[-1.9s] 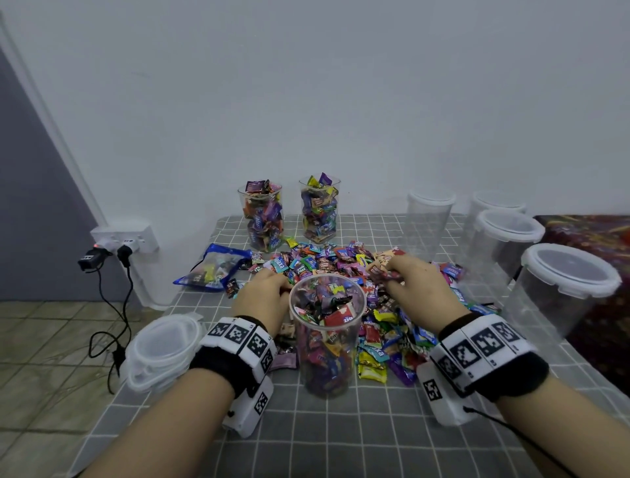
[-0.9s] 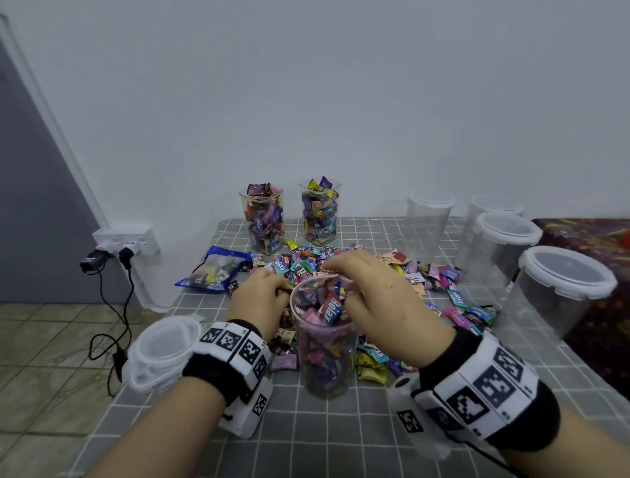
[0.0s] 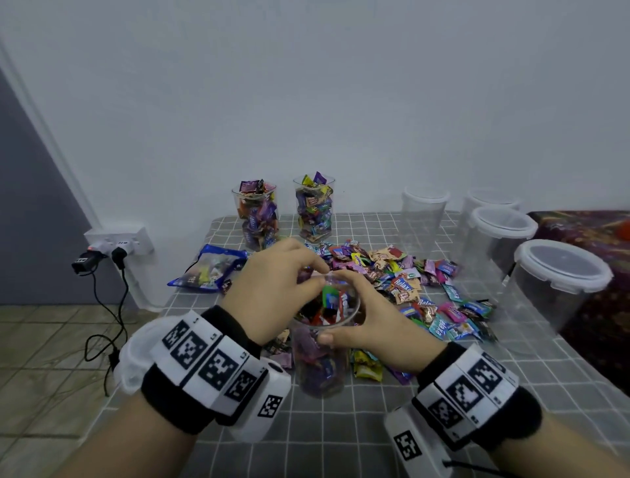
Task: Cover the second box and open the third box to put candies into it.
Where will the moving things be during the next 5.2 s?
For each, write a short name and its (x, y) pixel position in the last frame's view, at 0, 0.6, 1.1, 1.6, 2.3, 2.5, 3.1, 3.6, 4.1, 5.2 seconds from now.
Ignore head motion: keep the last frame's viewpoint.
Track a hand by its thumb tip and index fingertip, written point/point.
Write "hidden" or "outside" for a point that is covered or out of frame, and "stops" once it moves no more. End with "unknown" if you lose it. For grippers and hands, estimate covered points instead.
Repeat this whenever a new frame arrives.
handful of wrapped candies: hidden hidden hidden hidden hidden hidden (388, 290) (343, 263) (318, 293) hidden
left hand: (325, 273)/(329, 268) (347, 292)/(346, 300) (289, 266)/(293, 261) (292, 358)/(286, 329) (286, 318)/(283, 321) (288, 317)/(285, 317) (290, 303)/(294, 303) (291, 300)/(294, 299) (282, 305)/(283, 316) (338, 258)/(345, 254)
right hand: (318, 336)/(326, 273) (316, 340)/(326, 270) (363, 337)/(360, 276) (365, 364)/(354, 293) (376, 327)/(369, 322) (380, 317)/(373, 320) (393, 294)/(391, 296) (336, 261)/(331, 261) (316, 290)/(303, 273) (318, 339)/(328, 277)

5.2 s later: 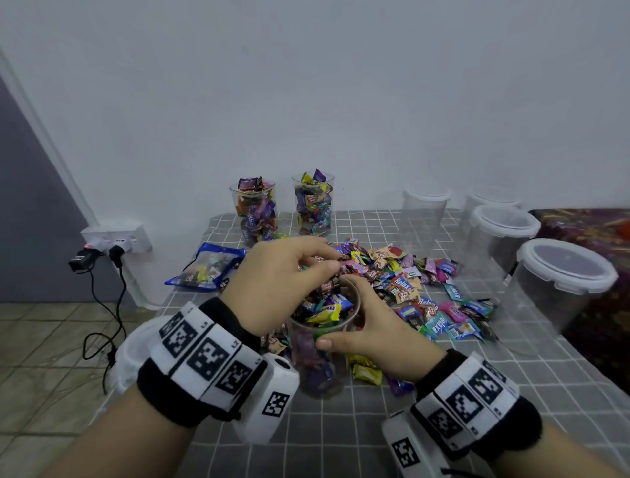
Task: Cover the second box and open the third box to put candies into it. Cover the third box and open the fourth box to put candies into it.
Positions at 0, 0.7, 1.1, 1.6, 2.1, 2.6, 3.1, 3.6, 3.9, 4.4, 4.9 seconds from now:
clear plastic container: (321, 340) (321, 340) (320, 340) (320, 338) (321, 334) (329, 306) (367, 192) (384, 203) (385, 206) (380, 198) (380, 198)
left hand: (337, 258)/(345, 254) (335, 271)/(339, 272) (334, 266)/(344, 268) (312, 264)/(320, 259) (333, 345)/(313, 272) (341, 314)/(319, 251) (378, 180)/(342, 158) (389, 192)/(358, 178) (389, 193)/(358, 171) (453, 210)/(428, 174) (437, 204)/(409, 154)
right hand: (317, 340)/(327, 278) (317, 338)/(325, 278) (318, 341)/(326, 280) (325, 347)/(329, 280) (372, 322)/(393, 290) (371, 325)/(391, 299) stops

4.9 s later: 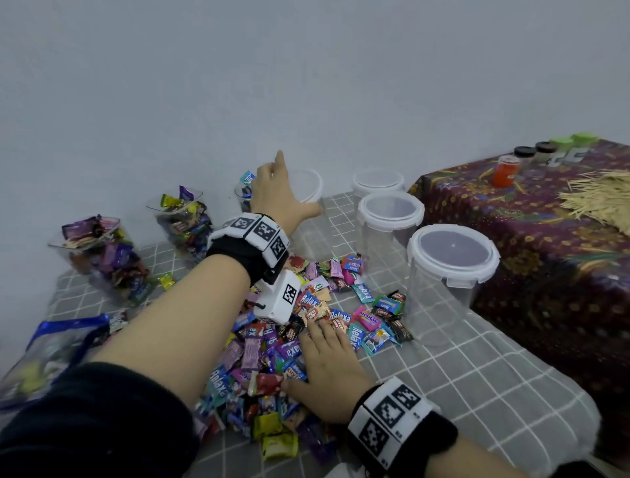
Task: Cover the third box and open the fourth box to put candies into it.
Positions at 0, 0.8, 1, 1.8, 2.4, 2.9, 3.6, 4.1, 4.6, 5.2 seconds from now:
clear plastic container: (309, 225) outside outside outside outside outside outside (187, 460) (188, 457) (190, 452)
round white snap lid: (302, 184) (130, 414) (138, 436) (128, 448) (145, 432) (142, 432) (79, 473) outside outside outside
left hand: (321, 205)/(276, 151) outside/(151, 308) outside/(153, 326) (59, 446)/outside (86, 428)/(106, 451) (75, 440)/(91, 432) outside/(111, 346) outside outside outside/(91, 472)
right hand: (282, 375)/(301, 324) (280, 374)/(298, 324) (280, 372)/(297, 327) (159, 368)/(211, 394) (170, 372)/(192, 401) (207, 368)/(209, 405) outside/(152, 393) outside/(173, 413) outside/(171, 411) (281, 437)/(279, 434)

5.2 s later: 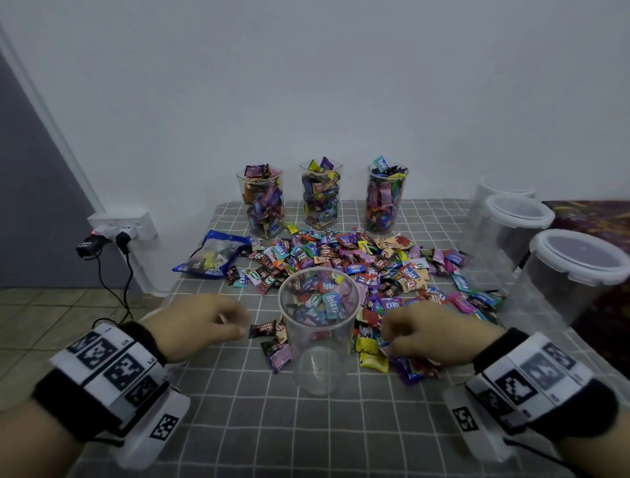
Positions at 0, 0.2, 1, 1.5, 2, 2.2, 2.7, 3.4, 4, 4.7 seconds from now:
pile of wrapped candies: (366, 276) (366, 276) (355, 265) (349, 255) (348, 251) (348, 248) (348, 240) (350, 227) (369, 239) (363, 250)
left hand: (252, 328)/(258, 319) (272, 352)/(277, 357) (280, 261)/(276, 266) (289, 263)/(270, 266) (280, 244)/(263, 243) (292, 246)/(267, 246) (310, 231)/(296, 222) (328, 252)/(316, 246) (322, 281)/(318, 254) (319, 320)/(321, 277)
right hand: (385, 349)/(386, 345) (415, 370)/(416, 380) (394, 266)/(397, 260) (398, 262)/(412, 260) (405, 234)/(420, 239) (409, 248)/(420, 252) (389, 227)/(396, 230) (357, 263)/(357, 253) (387, 276)/(381, 258) (359, 324)/(360, 262)

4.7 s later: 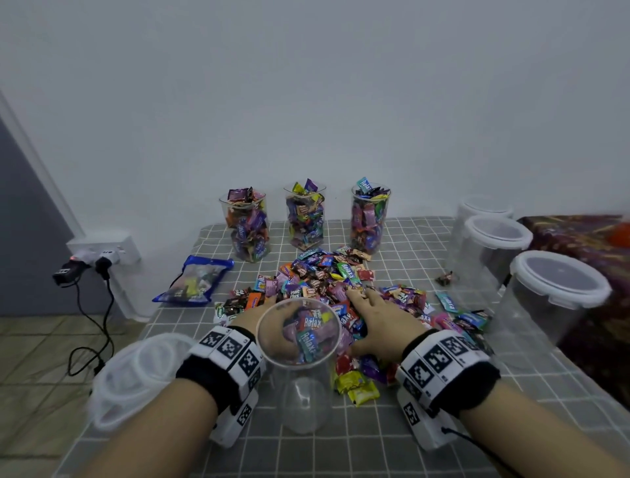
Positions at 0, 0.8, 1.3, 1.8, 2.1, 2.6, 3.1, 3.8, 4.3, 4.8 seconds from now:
clear plastic container: (301, 367) (301, 367) (301, 367) (301, 367) (301, 367) (301, 367) (303, 365) (323, 347) stops
handful of wrapped candies: hidden hidden (360, 299) (355, 281) (313, 280) (300, 413) (300, 413) hidden hidden hidden
left hand: (304, 349)/(306, 302) (288, 322)/(282, 329) (283, 297)/(279, 311) (286, 296)/(282, 298) (287, 296)/(283, 296) (285, 296)/(281, 299) (288, 292)/(284, 302) (288, 241)/(295, 247) (334, 288)/(341, 293) (289, 262)/(300, 263)
right hand: (345, 351)/(344, 286) (354, 319)/(349, 304) (369, 299)/(368, 304) (362, 282)/(364, 291) (325, 293)/(327, 300) (312, 330)/(310, 330) (294, 387)/(304, 297) (316, 360)/(330, 296) (321, 357)/(331, 287) (333, 378)/(332, 294)

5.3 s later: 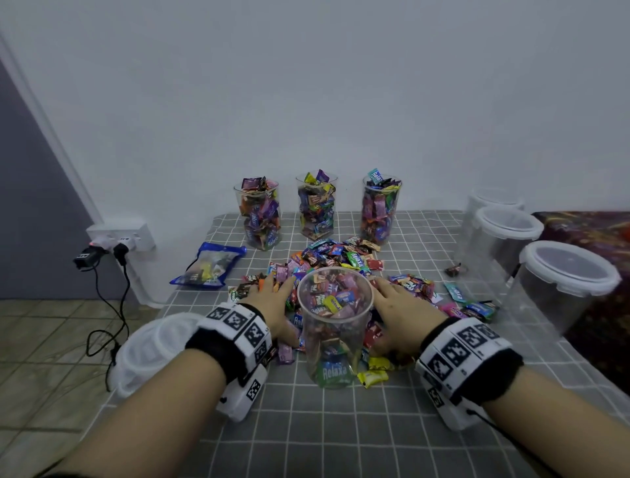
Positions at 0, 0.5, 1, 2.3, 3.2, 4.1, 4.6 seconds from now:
handful of wrapped candies: hidden hidden hidden hidden hidden (287, 221) (322, 268)
left hand: (297, 345)/(295, 277) (315, 327)/(321, 293) (298, 303)/(295, 309) (300, 282)/(293, 290) (301, 282)/(292, 290) (298, 223)/(301, 228) (334, 274)/(338, 272)
right hand: (366, 350)/(356, 275) (354, 336)/(345, 296) (363, 311)/(356, 303) (363, 235)/(367, 242) (335, 311)/(347, 249) (329, 338)/(340, 279) (328, 337)/(339, 278)

